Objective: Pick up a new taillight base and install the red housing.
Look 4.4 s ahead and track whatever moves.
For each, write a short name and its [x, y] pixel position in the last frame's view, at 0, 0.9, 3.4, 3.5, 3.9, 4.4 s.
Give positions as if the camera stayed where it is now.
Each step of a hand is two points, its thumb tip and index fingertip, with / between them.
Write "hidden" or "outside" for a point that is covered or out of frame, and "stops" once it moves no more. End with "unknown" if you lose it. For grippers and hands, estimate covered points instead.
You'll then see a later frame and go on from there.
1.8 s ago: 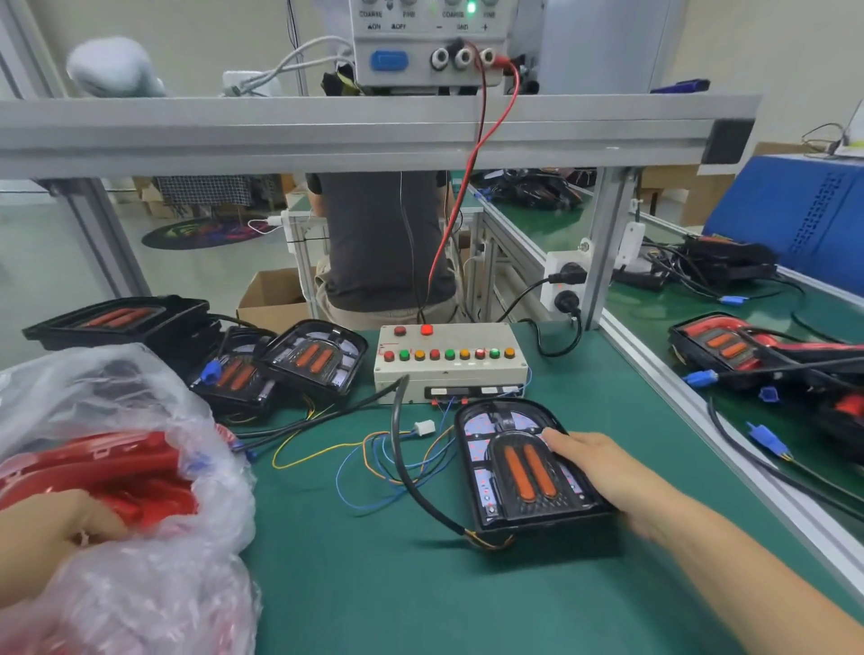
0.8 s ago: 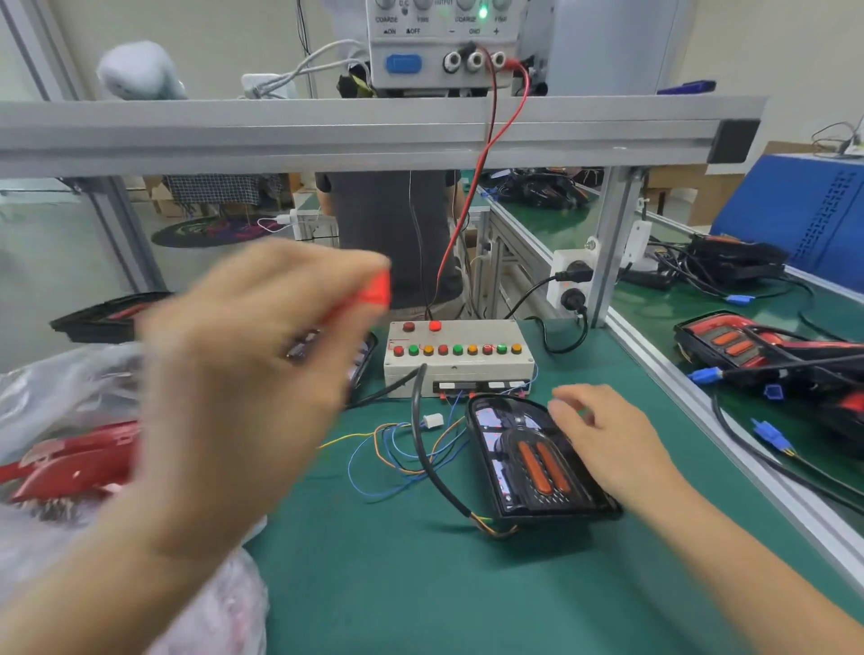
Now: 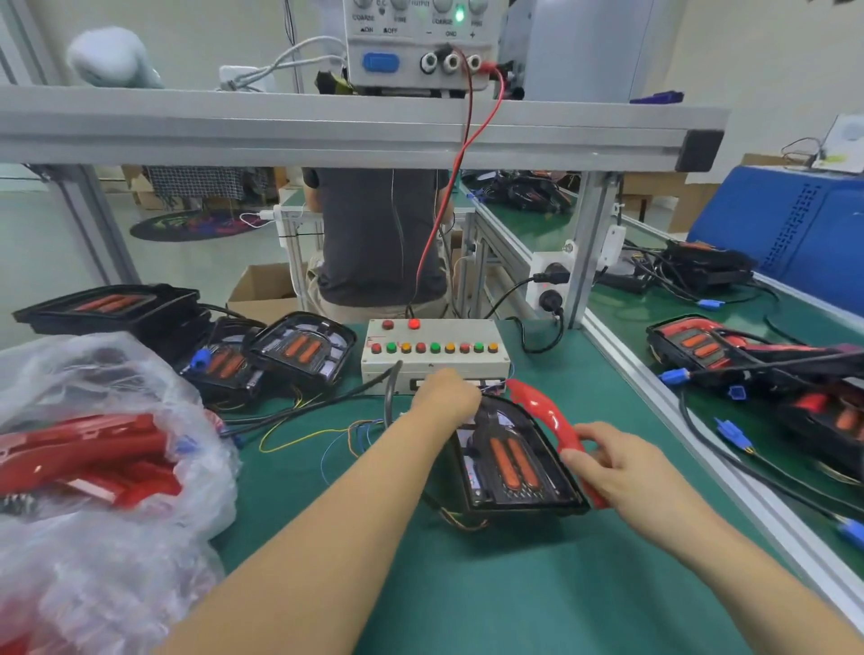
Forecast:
black taillight base with cable: [513, 459] [500, 471] [490, 462] [493, 463] [497, 463] [501, 465]
curved red housing piece: [556, 429] [524, 432] [509, 431] stops
curved red housing piece: hidden hidden hidden [298, 364] [466, 336] [524, 382]
left hand: [462, 398]/[456, 398] [496, 393]/[482, 402] unknown
right hand: [561, 448]/[556, 446] [519, 458]/[523, 428] [510, 440]/[502, 466] [507, 442]/[503, 469] [543, 377]/[534, 396] [518, 403]/[512, 413]

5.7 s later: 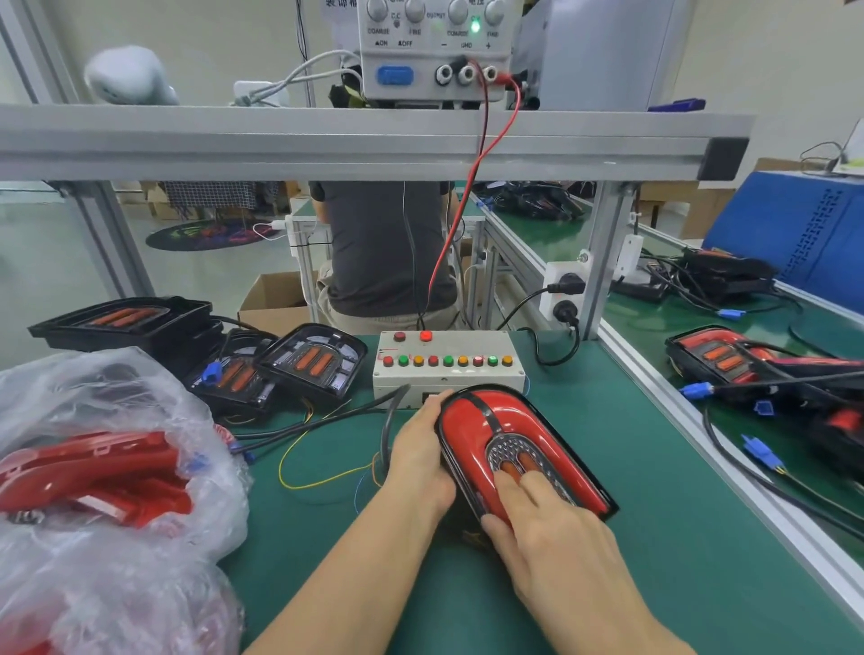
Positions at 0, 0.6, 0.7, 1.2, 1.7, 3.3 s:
black taillight base with cable: [520, 459] [499, 417] [507, 417] [510, 436] [514, 442] [525, 446]
curved red housing piece: [547, 443] [524, 383] [532, 384] [535, 402] [541, 411] [551, 414]
curved red housing piece: [467, 452] [469, 432] [477, 430] [473, 447] [474, 451] [483, 453]
left hand: [452, 395]/[471, 399] [456, 373]/[434, 357] [463, 370]/[438, 354] [473, 387]/[456, 369] [452, 388]/[461, 389] [462, 396]/[471, 387]
right hand: [488, 558]/[508, 494] [532, 471]/[534, 457] [512, 471]/[503, 449] [490, 524]/[496, 469] [499, 537]/[496, 469] [506, 554]/[507, 464]

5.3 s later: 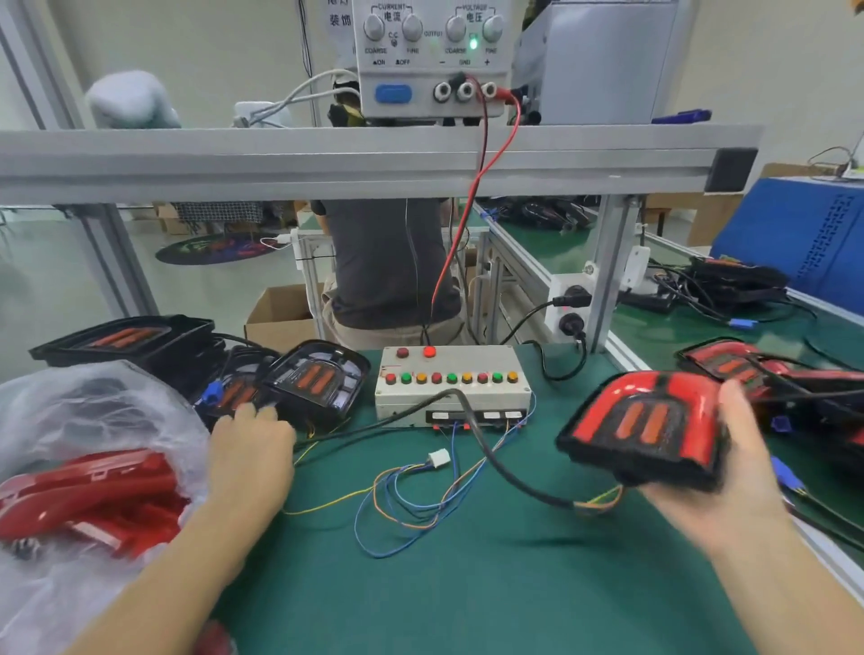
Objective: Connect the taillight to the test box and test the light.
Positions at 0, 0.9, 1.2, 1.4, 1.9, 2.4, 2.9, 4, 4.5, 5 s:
black taillight base with cable: [645, 427] [612, 457] [612, 457] [612, 457] [612, 457] [612, 457] [612, 457] [612, 457] [606, 460] [604, 431]
curved red housing piece: [701, 416] [625, 442] [625, 442] [625, 442] [625, 442] [625, 442] [625, 442] [625, 442] [634, 455] [640, 425]
curved red housing piece: [603, 404] [573, 462] [573, 462] [573, 462] [573, 462] [573, 462] [573, 462] [573, 462] [562, 442] [564, 416]
white test connector with wires: [439, 458] [439, 458] [439, 458] [439, 458] [439, 458] [438, 460] [444, 391] [415, 443] stops
left hand: [274, 445]/[285, 438] [499, 409]/[503, 411] [601, 573]/[614, 582] [470, 534]/[505, 544] [402, 444]/[411, 422] [424, 471]/[444, 458] [427, 400]/[436, 392] [411, 438]/[421, 433] [369, 411]/[379, 367] [367, 414]/[388, 363]
right hand: [741, 374]/[677, 373] [487, 381]/[455, 413] [541, 371]/[524, 365] [667, 345]/[634, 338] [555, 405]/[546, 390] [520, 399]/[511, 372] [474, 403]/[462, 387] [616, 439]/[626, 408] [628, 421]/[620, 474] [649, 422]/[617, 421]

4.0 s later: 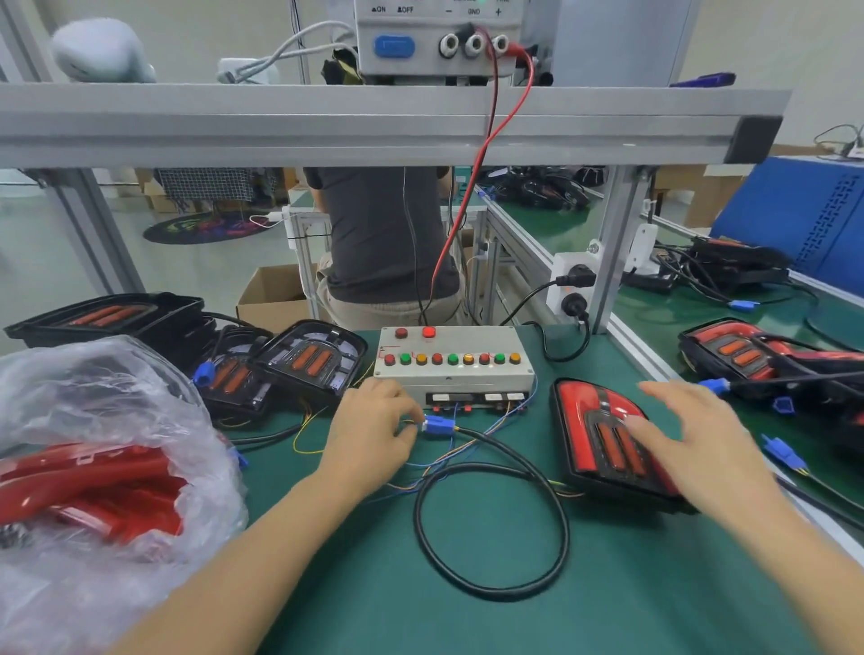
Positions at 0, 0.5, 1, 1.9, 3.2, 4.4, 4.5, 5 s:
black taillight base with cable: [614, 446] [622, 444] [618, 414] [605, 418] stops
curved red housing piece: [635, 416] [661, 440] [664, 408] [656, 409] [655, 414] [653, 419] [654, 418] [643, 414]
curved red housing piece: [574, 425] [580, 424] [579, 399] [567, 410] [563, 413] stops
left hand: [413, 420]/[423, 415] [369, 392]/[379, 348] [367, 396]/[388, 344] [378, 393]/[388, 345] [490, 408]/[497, 350] [486, 390]/[503, 346] [485, 393]/[502, 348] [429, 352]/[438, 336]
right hand: [625, 421]/[634, 390] [636, 403]/[625, 456] [657, 404]/[624, 403] [647, 397]/[609, 390] [645, 398]/[611, 395] [647, 400]/[615, 398] [647, 401]/[614, 400] [645, 400]/[611, 409]

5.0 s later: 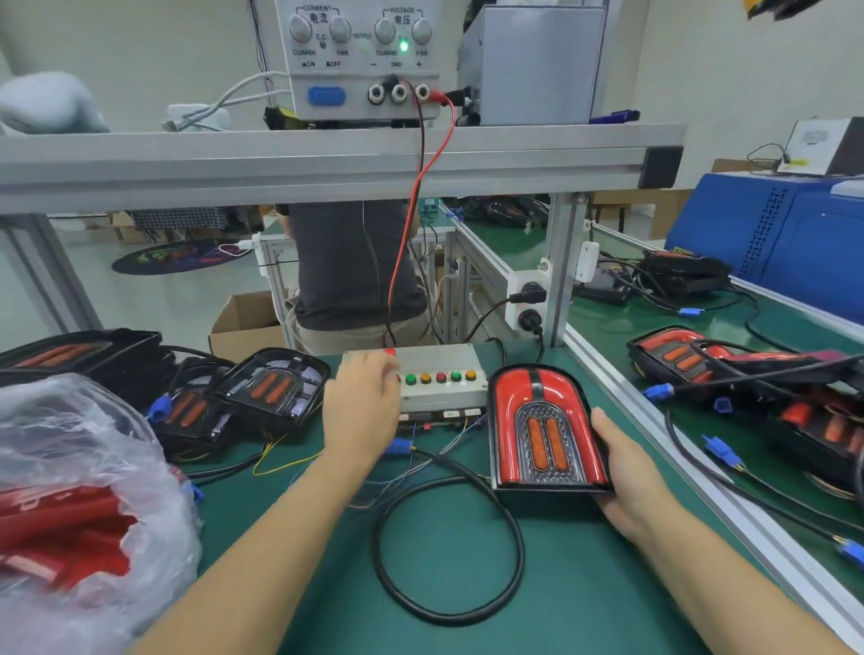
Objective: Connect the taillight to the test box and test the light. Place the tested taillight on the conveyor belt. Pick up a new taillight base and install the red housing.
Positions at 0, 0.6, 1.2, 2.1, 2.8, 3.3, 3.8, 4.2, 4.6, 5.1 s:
black taillight base with cable: [545, 432] [560, 444] [562, 444] [559, 442] [583, 418] hidden hidden hidden hidden hidden
curved red housing piece: [579, 423] [577, 419] [588, 435] [588, 429] [610, 401] hidden hidden hidden hidden hidden
curved red housing piece: [506, 423] [523, 426] [525, 409] [522, 421] [543, 403] hidden hidden hidden hidden hidden
white test connector with wires: hidden [388, 437] [380, 400] [392, 443] stops
left hand: [383, 374]/[392, 359] [394, 445]/[401, 420] [382, 399]/[386, 394] [526, 530]/[543, 455] [510, 505]/[518, 428] unknown
right hand: [588, 409]/[559, 419] [581, 401]/[590, 383] [419, 401]/[440, 410] [605, 420]/[605, 441] [598, 400]/[600, 415] unknown

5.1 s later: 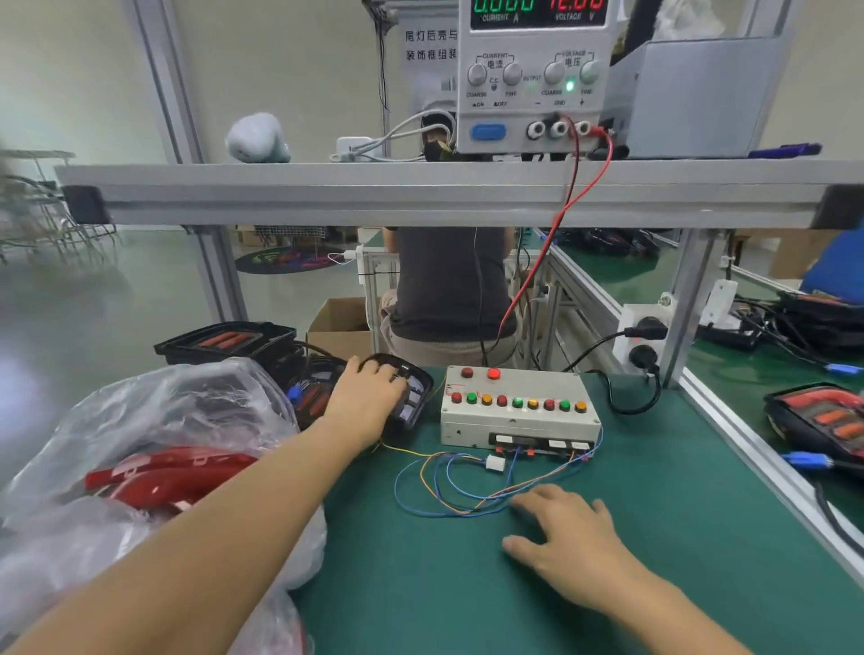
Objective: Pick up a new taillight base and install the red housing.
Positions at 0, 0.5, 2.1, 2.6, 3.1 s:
black taillight base with cable: [391, 388] [388, 397] [639, 493] [652, 497] [667, 502]
black taillight base with cable: [227, 342] [227, 342] [295, 378] [292, 366] [278, 355]
left hand: [374, 404]/[398, 376] [339, 430]/[365, 412] [303, 349]/[279, 312] [290, 340]/[292, 321] [347, 446]/[368, 428]
right hand: [501, 534]/[503, 498] [452, 465]/[456, 444] [653, 459]/[620, 472] unknown

